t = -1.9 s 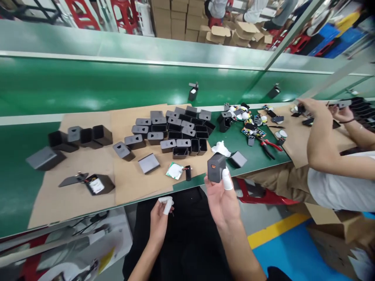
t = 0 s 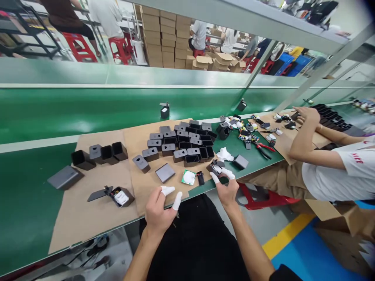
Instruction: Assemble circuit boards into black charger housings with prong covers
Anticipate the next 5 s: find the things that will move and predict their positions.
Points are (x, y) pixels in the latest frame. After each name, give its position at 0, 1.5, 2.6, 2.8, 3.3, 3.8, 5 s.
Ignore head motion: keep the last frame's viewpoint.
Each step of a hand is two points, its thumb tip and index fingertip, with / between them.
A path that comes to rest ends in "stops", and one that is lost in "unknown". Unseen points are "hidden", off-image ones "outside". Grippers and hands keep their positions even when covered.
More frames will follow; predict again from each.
black charger with fitted circuit board and prong cover: (216, 169) (209, 200) (173, 112) (173, 115) (157, 126) stops
green and white circuit board with prong cover: (190, 177) (190, 177) (190, 177) (190, 177) (190, 177) (190, 176) (204, 174)
left hand: (176, 193)/(174, 189) (201, 209)/(196, 191) (211, 212)/(198, 200) unknown
right hand: (214, 174)/(219, 169) (208, 206)/(213, 188) (174, 109)/(175, 103) (174, 108)/(176, 104) (199, 144)/(200, 135) (188, 189)/(189, 174) (199, 181)/(206, 172)

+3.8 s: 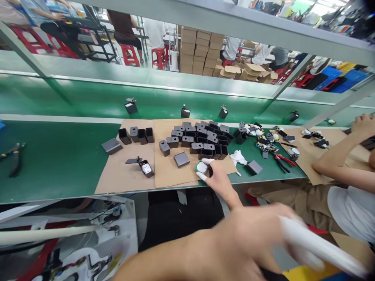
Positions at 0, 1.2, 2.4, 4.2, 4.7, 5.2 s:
black charger housing: (182, 159) (186, 163) (190, 193) hidden hidden hidden
green and white circuit board with prong cover: (202, 167) (215, 168) (223, 193) hidden hidden hidden
right hand: (199, 174)/(202, 163) (210, 170)/(217, 165) (216, 214)/(215, 175) (222, 203)/(229, 191) (235, 204)/(250, 197) unknown

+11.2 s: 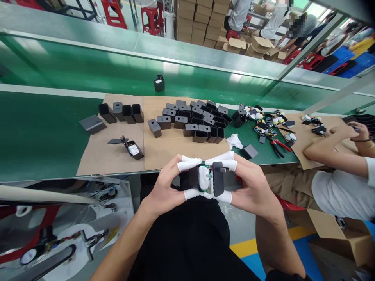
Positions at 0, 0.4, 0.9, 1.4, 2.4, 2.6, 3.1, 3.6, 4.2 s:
green and white circuit board with prong cover: (209, 178) (208, 179) (208, 181) (214, 184) (210, 182) (209, 182) (210, 184) (213, 184) (209, 182)
right hand: (207, 195)/(205, 167) (206, 196)/(205, 166) (207, 196)/(205, 168) (212, 201)/(213, 171) (209, 197)/(207, 171) stops

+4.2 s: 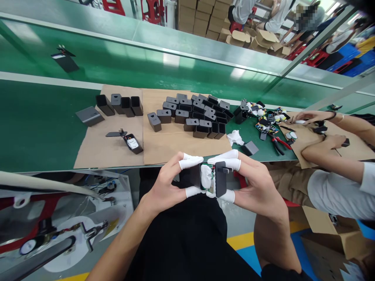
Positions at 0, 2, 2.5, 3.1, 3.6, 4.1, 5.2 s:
black charger housing: (191, 176) (183, 135) (217, 144) (224, 154) (220, 155) (220, 155) (207, 153)
green and white circuit board with prong cover: (211, 177) (215, 140) (231, 149) (304, 191) (287, 181) hidden (243, 167)
left hand: (203, 188)/(204, 160) (189, 148)/(179, 123) (207, 166)/(222, 101) (219, 173)/(250, 121) (220, 174)/(245, 123) (220, 175)/(245, 126) (214, 172)/(217, 130)
right hand: (210, 192)/(209, 166) (203, 149)/(216, 130) unknown

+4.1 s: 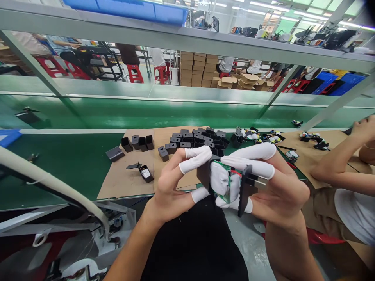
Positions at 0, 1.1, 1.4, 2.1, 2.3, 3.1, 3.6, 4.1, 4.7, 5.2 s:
left hand: (211, 189)/(210, 155) (209, 189)/(204, 157) (209, 190)/(205, 159) (210, 189)/(206, 159) (209, 189)/(205, 159) (210, 192)/(206, 160) (211, 193)/(206, 162) (208, 192)/(203, 160) (212, 193)/(208, 160) (212, 193)/(207, 161)

